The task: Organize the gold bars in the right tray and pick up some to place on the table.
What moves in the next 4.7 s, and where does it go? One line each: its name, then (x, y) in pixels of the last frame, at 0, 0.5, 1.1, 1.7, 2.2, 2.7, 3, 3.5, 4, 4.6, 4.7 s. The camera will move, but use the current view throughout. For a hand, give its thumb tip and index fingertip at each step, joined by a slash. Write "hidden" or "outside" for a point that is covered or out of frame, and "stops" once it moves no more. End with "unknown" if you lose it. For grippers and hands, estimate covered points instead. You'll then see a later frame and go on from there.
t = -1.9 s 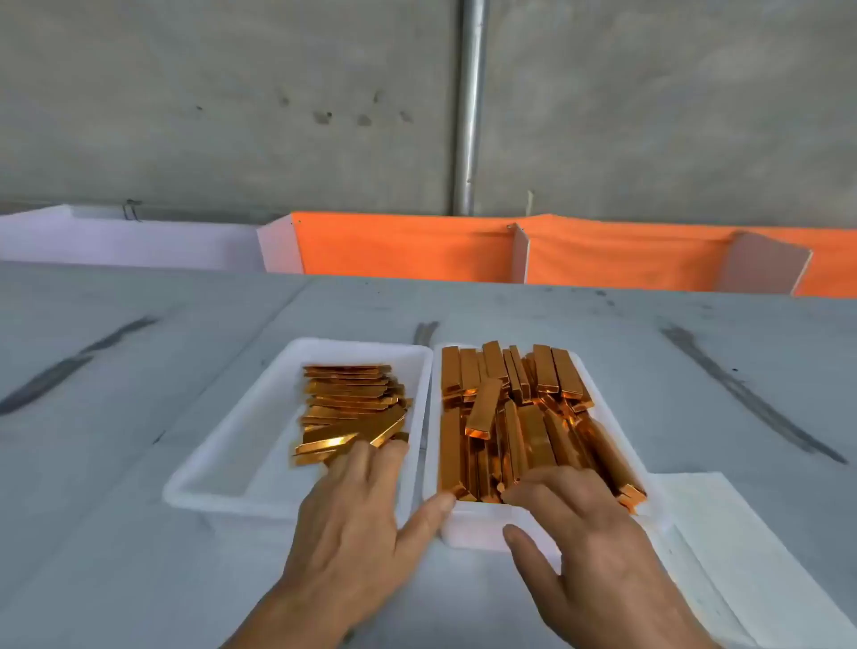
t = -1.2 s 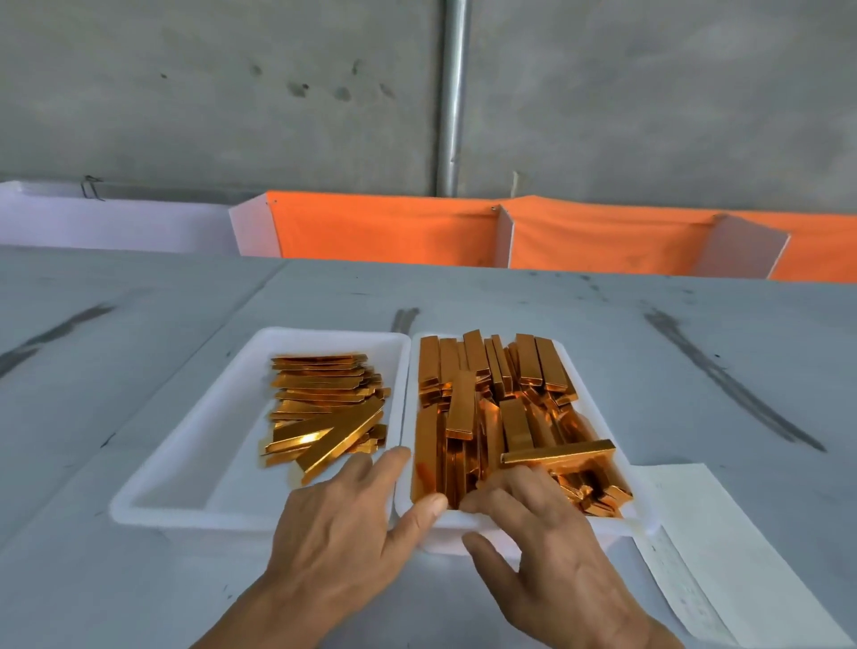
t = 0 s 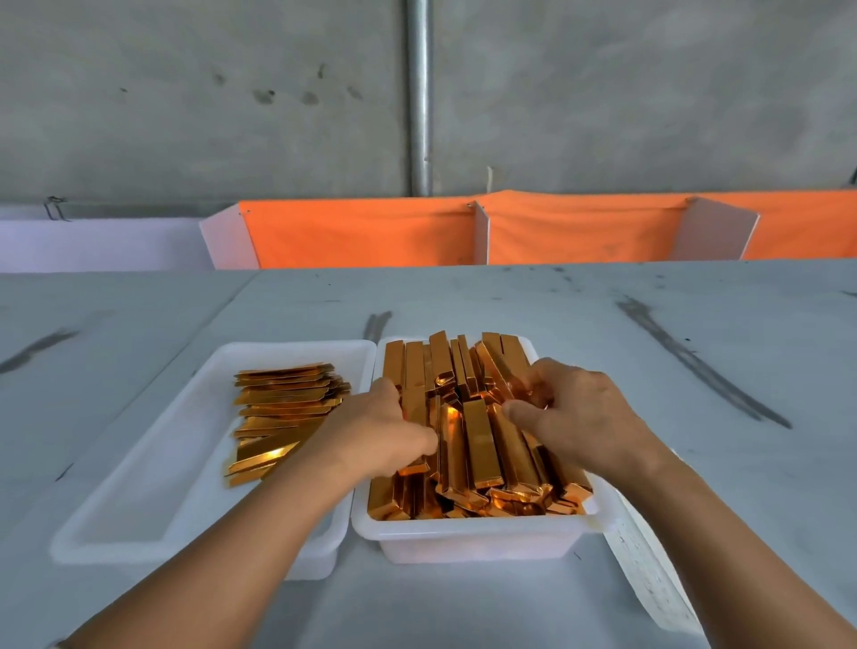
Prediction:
bunch of gold bars: (479, 448) (479, 448) (461, 440) (476, 443) (477, 439) (475, 428) (466, 426) (456, 427) (451, 426) (460, 426) (459, 426)
single gold bar: (502, 376) (475, 430) (465, 414) (479, 418) (479, 418) (479, 418) (479, 418) (477, 410) (472, 403) hidden hidden
left hand: (431, 440)/(397, 391) (440, 451)/(410, 398) (476, 443)/(456, 383) (462, 447)/(424, 387) (472, 449)/(428, 389) (473, 438)/(424, 377) (460, 467)/(408, 373) (454, 484)/(423, 392) (450, 468)/(429, 386) (461, 469)/(431, 388) (457, 467)/(422, 376)
right hand: (499, 398)/(516, 399) (529, 398)/(527, 388) (474, 427)/(464, 397) (521, 414)/(517, 396) (516, 409)/(518, 393) (505, 403)/(513, 390) (514, 397)/(517, 379) (464, 445)/(466, 396) (463, 410)/(469, 408) (454, 445)/(458, 415) (495, 429)/(486, 406)

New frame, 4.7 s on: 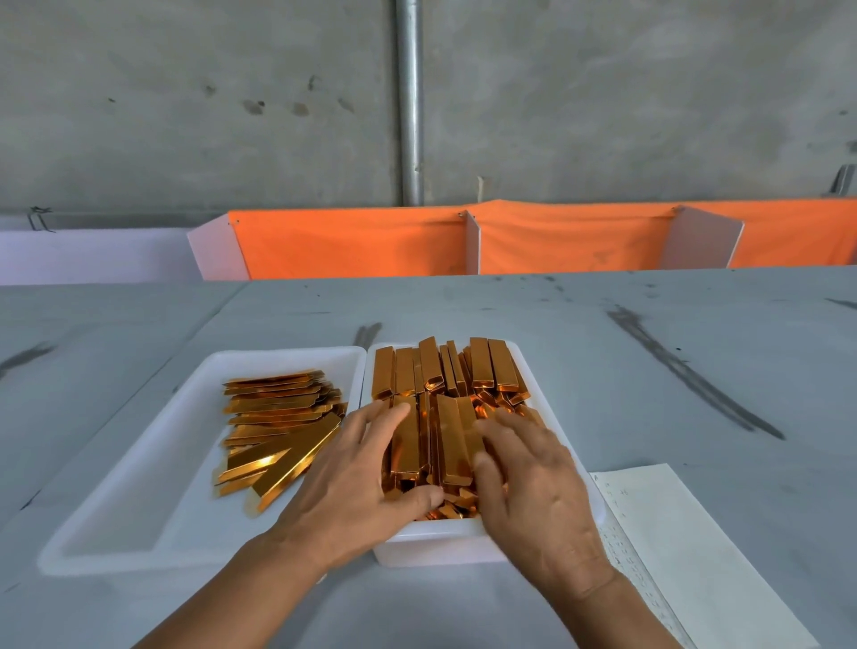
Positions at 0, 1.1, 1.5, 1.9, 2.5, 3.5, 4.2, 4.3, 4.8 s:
bunch of gold bars: (449, 444) (462, 448) (455, 450) (452, 454) (455, 447) (461, 426) (444, 400) (443, 390) (517, 326)
left hand: (446, 490)/(409, 393) (435, 445)/(391, 378) (434, 400)/(381, 442) (451, 401)/(404, 456) (457, 403)/(396, 391) (454, 359)/(410, 389) (439, 331)/(419, 367) (438, 321)/(422, 357) (511, 248)/(481, 294)
right hand: (485, 449)/(476, 425) (530, 417)/(518, 409) (491, 409)/(516, 437) (465, 408)/(489, 413) (461, 410)/(494, 396) (473, 382)/(472, 413) (452, 351)/(445, 384) (452, 338)/(443, 370) (526, 270)/(510, 310)

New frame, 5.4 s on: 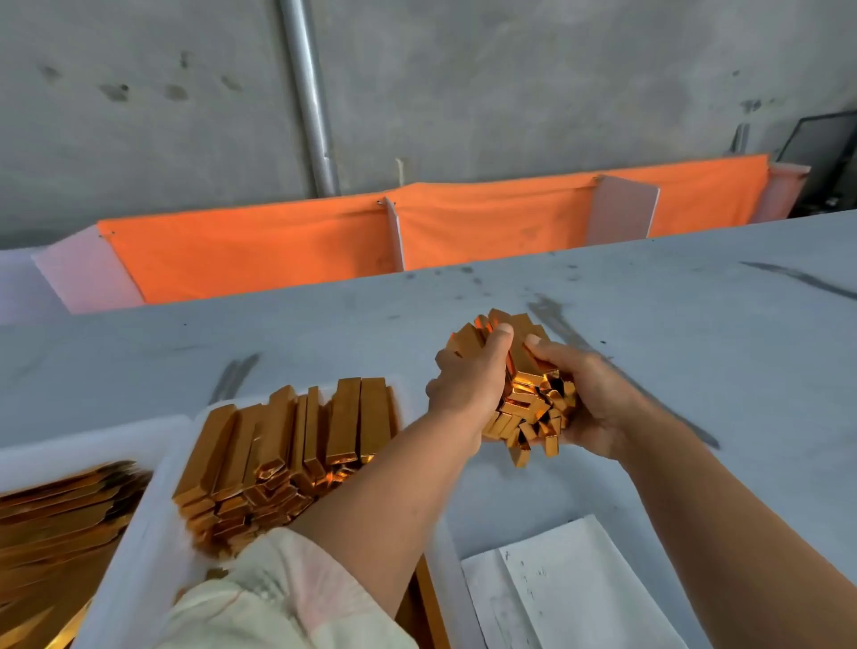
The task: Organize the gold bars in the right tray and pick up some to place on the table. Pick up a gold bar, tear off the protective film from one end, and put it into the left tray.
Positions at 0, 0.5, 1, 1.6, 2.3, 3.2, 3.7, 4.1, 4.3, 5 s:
bunch of gold bars: (518, 381) (520, 401) (517, 412) (525, 414) (479, 431) stops
gold bar with pale end flap: (78, 610) (78, 610) (78, 610) (78, 610) (78, 610) (78, 610) (78, 610) (78, 610) (78, 610) (101, 625)
left hand: (501, 319)/(463, 355) (502, 358)/(491, 390) (479, 381)/(438, 384) (475, 358)/(438, 370) (459, 332)/(435, 351) (369, 323)/(373, 342) (294, 353)/(306, 368) (27, 449)/(74, 455) outside/(25, 570) outside/(59, 614)
right hand: (521, 338)/(503, 373) (521, 368)/(512, 396) (519, 382)/(527, 395) (574, 377)/(564, 401) (570, 375)/(551, 386) (533, 388)/(526, 412) (531, 389)/(524, 409) (105, 642)/(160, 501) outside outside

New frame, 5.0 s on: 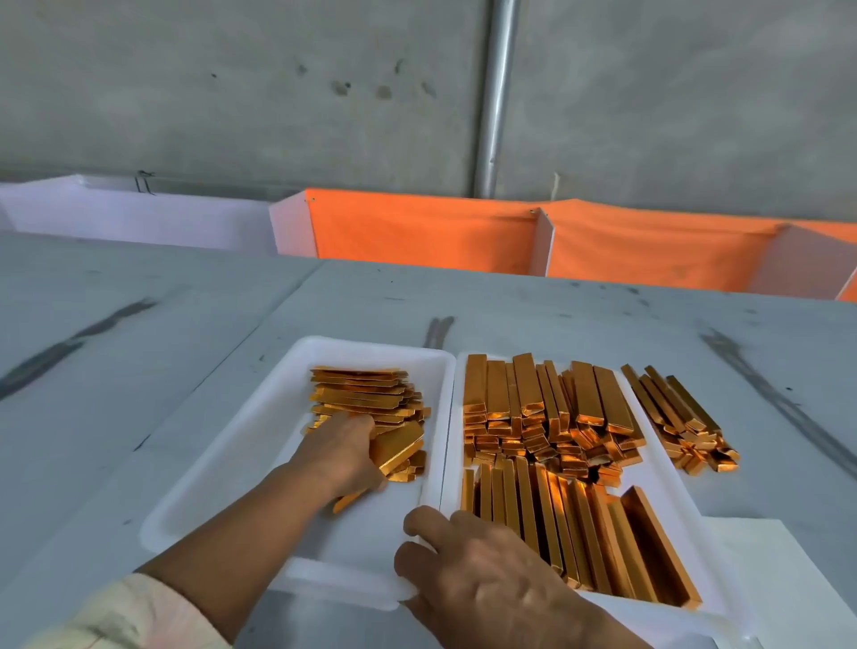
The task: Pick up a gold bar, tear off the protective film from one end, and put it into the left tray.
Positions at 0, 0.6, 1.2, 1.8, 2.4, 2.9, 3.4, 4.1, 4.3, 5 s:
gold bar with pale end flap: (382, 460) (376, 403) (449, 422) (450, 411) (450, 406) (442, 396) (451, 400) (453, 408) (453, 411) (456, 415)
left hand: (390, 483)/(377, 440) (389, 405)/(385, 406) (471, 439)/(459, 389) (473, 429)/(453, 396) (475, 427)/(447, 410) (466, 412)/(433, 402) (477, 419)/(447, 406) (478, 420)/(462, 386) (477, 425)/(453, 400) (486, 430)/(457, 418)
right hand: (398, 584)/(391, 542) (441, 473)/(435, 423) (482, 400)/(478, 378) (504, 383)/(486, 374) (507, 384)/(502, 375) (486, 389)/(480, 377) (495, 388)/(486, 373) (496, 397)/(483, 393) (498, 400)/(485, 398) (491, 403)/(473, 407)

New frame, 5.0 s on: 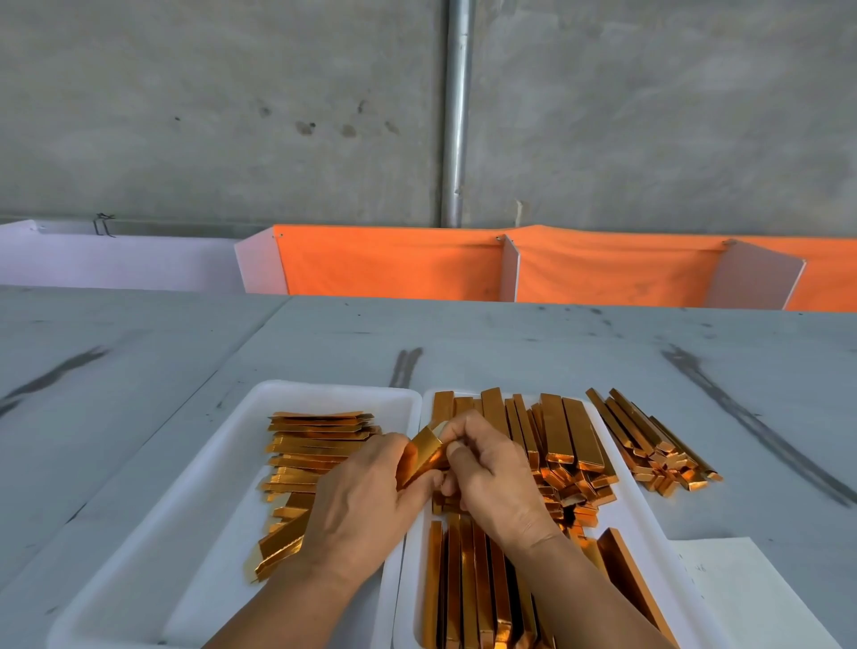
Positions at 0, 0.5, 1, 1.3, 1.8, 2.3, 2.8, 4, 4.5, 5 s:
left hand: (447, 471)/(417, 460) (446, 464)/(430, 445) (449, 476)/(428, 447) (446, 469)/(421, 442) (451, 472)/(425, 450) (449, 475)/(427, 439) (448, 470)/(424, 439) (449, 474)/(429, 439) stops
right hand: (452, 441)/(432, 447) (459, 436)/(434, 442) (452, 433)/(437, 435) (445, 432)/(438, 444) (450, 431)/(438, 448) (456, 432)/(442, 431) (452, 433)/(440, 427) (464, 428)/(446, 424) (444, 433)/(442, 432) (449, 435)/(448, 433)

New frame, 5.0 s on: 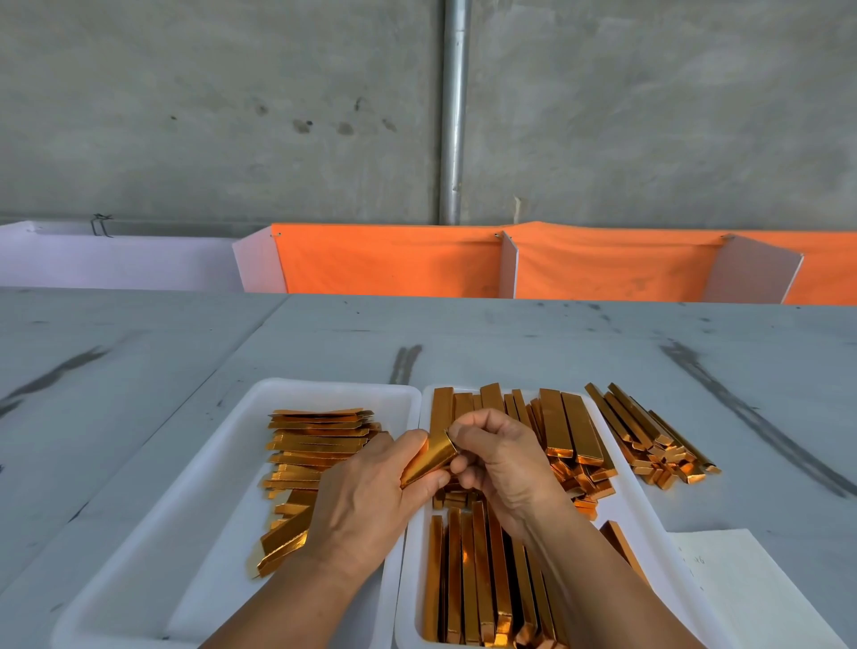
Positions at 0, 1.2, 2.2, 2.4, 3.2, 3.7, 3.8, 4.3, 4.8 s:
gold bar with pale end flap: (427, 456) (423, 457) (416, 451) (413, 449) (422, 463) (415, 415) (420, 411) (398, 424) (404, 425)
left hand: (452, 471)/(433, 431) (449, 469)/(428, 439) (440, 461)/(417, 442) (437, 460)/(412, 439) (447, 475)/(434, 437) (422, 441)/(407, 405) (427, 448)/(427, 425) (431, 442)/(424, 422) (425, 441)/(406, 427)
right hand: (449, 431)/(447, 429) (450, 435)/(439, 429) (444, 436)/(436, 427) (440, 440)/(428, 428) (434, 432)/(442, 444) (464, 415)/(463, 414) (458, 418)/(456, 414) (434, 435)/(426, 435) (451, 426)/(434, 422)

